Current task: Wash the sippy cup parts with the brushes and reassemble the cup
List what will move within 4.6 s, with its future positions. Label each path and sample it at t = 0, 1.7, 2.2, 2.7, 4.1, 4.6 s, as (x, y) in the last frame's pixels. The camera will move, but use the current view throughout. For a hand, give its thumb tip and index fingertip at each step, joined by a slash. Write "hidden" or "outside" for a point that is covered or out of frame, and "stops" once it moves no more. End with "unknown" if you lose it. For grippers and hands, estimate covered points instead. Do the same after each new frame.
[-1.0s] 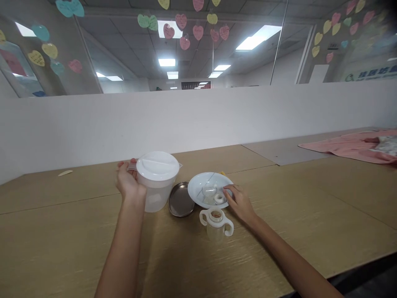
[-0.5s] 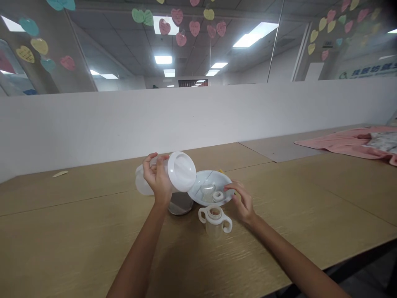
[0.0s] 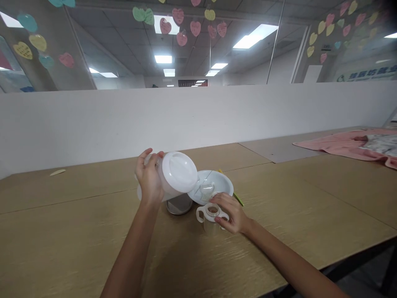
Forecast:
clear plastic pitcher with white lid: (169, 176) hidden (143, 184) stops
yellow sponge brush with green handle: (234, 195) (234, 195) (234, 195) (234, 195) (223, 172) (238, 167)
clear straw with round top and weighted end: hidden hidden hidden hidden (207, 185) (204, 172)
right hand: (216, 219)/(210, 203) (215, 217)/(210, 201) (215, 216)/(209, 201) (225, 198)/(222, 186) (230, 195)/(228, 189) (247, 183)/(245, 178)

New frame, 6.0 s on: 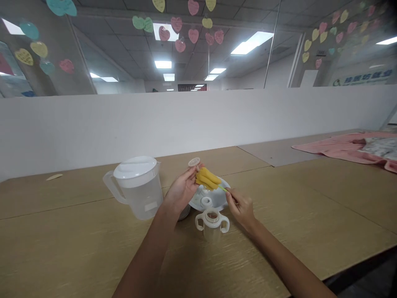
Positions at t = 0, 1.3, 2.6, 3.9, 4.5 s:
clear straw with round top and weighted end: (195, 165) hidden hidden hidden (170, 197)
clear dome cap: (205, 194) (205, 194) (208, 179) (180, 193) (179, 191)
right hand: (228, 194)/(223, 193) (233, 189)/(231, 190) (236, 187)/(230, 186) stops

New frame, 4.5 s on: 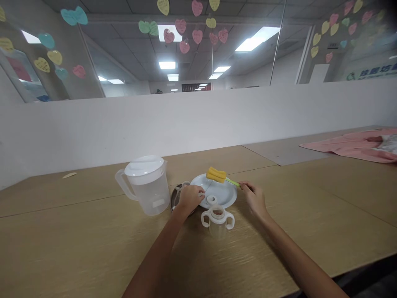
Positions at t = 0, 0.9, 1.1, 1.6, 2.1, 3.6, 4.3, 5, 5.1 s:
sippy cup body with white handles: (218, 220) (218, 220) (218, 220) (218, 220) (218, 220) (218, 220) (218, 220) (203, 188) (193, 181)
yellow sponge brush with green handle: (224, 178) (215, 187) (218, 186) (228, 185) (223, 198) (218, 181) (219, 181) (227, 173) (223, 180)
white screw ring: (212, 199) (212, 199) (212, 199) (212, 199) (209, 200) (184, 187) (184, 194) (183, 204) (183, 205)
clear silicone spout: (202, 194) (193, 172) (184, 180) hidden hidden hidden hidden hidden hidden
left hand: (204, 195)/(205, 194) (192, 174)/(195, 171) (182, 180)/(183, 179) (185, 199)/(187, 192) (211, 200)/(210, 202) (185, 190)/(185, 186) (191, 200)/(190, 201) (216, 198)/(209, 179) (208, 189)/(203, 174)
right hand: (242, 185)/(236, 185) (234, 187)/(231, 188) (237, 187)/(234, 188) (246, 185)/(244, 186) (238, 190)/(237, 194) (236, 189)/(237, 191) (237, 187)/(238, 190) (241, 183)/(238, 188) (237, 186)/(234, 191)

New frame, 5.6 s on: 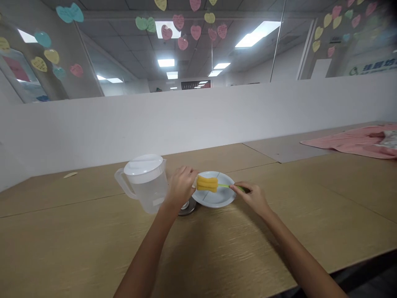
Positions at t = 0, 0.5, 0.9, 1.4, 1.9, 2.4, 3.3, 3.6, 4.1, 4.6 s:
sippy cup body with white handles: (188, 182) (201, 190) (183, 178) (216, 195) (231, 222) (227, 218) stops
yellow sponge brush with green handle: (216, 185) (217, 192) (244, 164) (237, 199) (237, 203) stops
thin wire straw brush: (207, 195) (207, 195) (207, 195) (207, 195) (207, 195) (209, 192) (235, 136) (241, 128) (234, 140) (226, 146)
clear straw with round top and weighted end: (176, 195) (176, 195) (176, 195) (176, 195) (176, 195) (183, 186) (200, 165) (213, 168) stops
left hand: (193, 183)/(199, 176) (207, 194)/(214, 185) (193, 182)/(199, 176) (226, 197)/(217, 175) (241, 229)/(237, 204) unknown
right hand: (232, 187)/(232, 189) (226, 195)/(228, 195) (256, 175)/(255, 182) (238, 199)/(241, 202) (235, 180)/(235, 181) (211, 188)/(212, 191) (227, 150)/(227, 140) (225, 150)/(220, 147) (225, 155)/(221, 155) (222, 157)/(220, 158)

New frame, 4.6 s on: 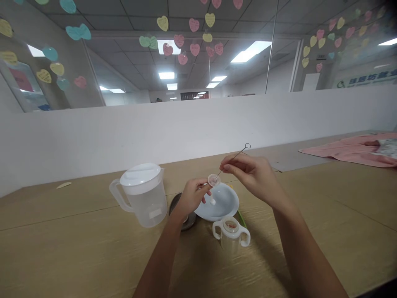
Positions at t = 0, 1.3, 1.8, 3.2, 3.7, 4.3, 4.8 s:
thin wire straw brush: (231, 161) (218, 178) (218, 183) hidden (225, 166) (230, 163) (233, 159)
left hand: (215, 183)/(216, 192) (214, 184)/(217, 187) (220, 188)/(219, 194) (214, 178)/(216, 177) (216, 178)/(218, 174) stops
right hand: (224, 168)/(222, 169) (227, 161)/(221, 175) (221, 164)/(219, 181) (211, 172)/(209, 174) (225, 163)/(221, 166) (226, 162)/(222, 168) (227, 160)/(222, 168)

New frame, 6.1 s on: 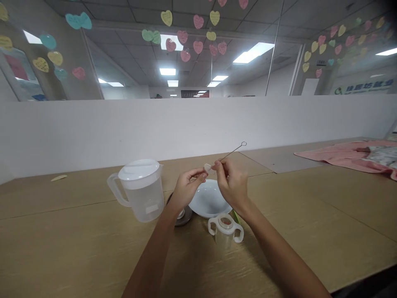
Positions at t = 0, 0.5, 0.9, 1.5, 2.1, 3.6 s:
thin wire straw brush: (228, 155) (225, 155) (215, 185) (212, 199) stops
clear straw with round top and weighted end: (208, 169) (210, 177) (208, 197) (202, 178) (214, 193) hidden
white screw ring: (181, 214) (181, 214) (181, 214) (181, 214) (181, 214) (186, 191)
left hand: (208, 173)/(210, 170) (209, 179)/(213, 179) (207, 196)/(211, 199) (203, 174)/(205, 173) (227, 187)/(230, 188) (184, 190)/(181, 192)
right hand: (217, 164)/(215, 168) (231, 156)/(230, 161) (221, 174)/(221, 175) (220, 170)/(221, 168) (218, 178)/(222, 181) (219, 214)/(220, 206)

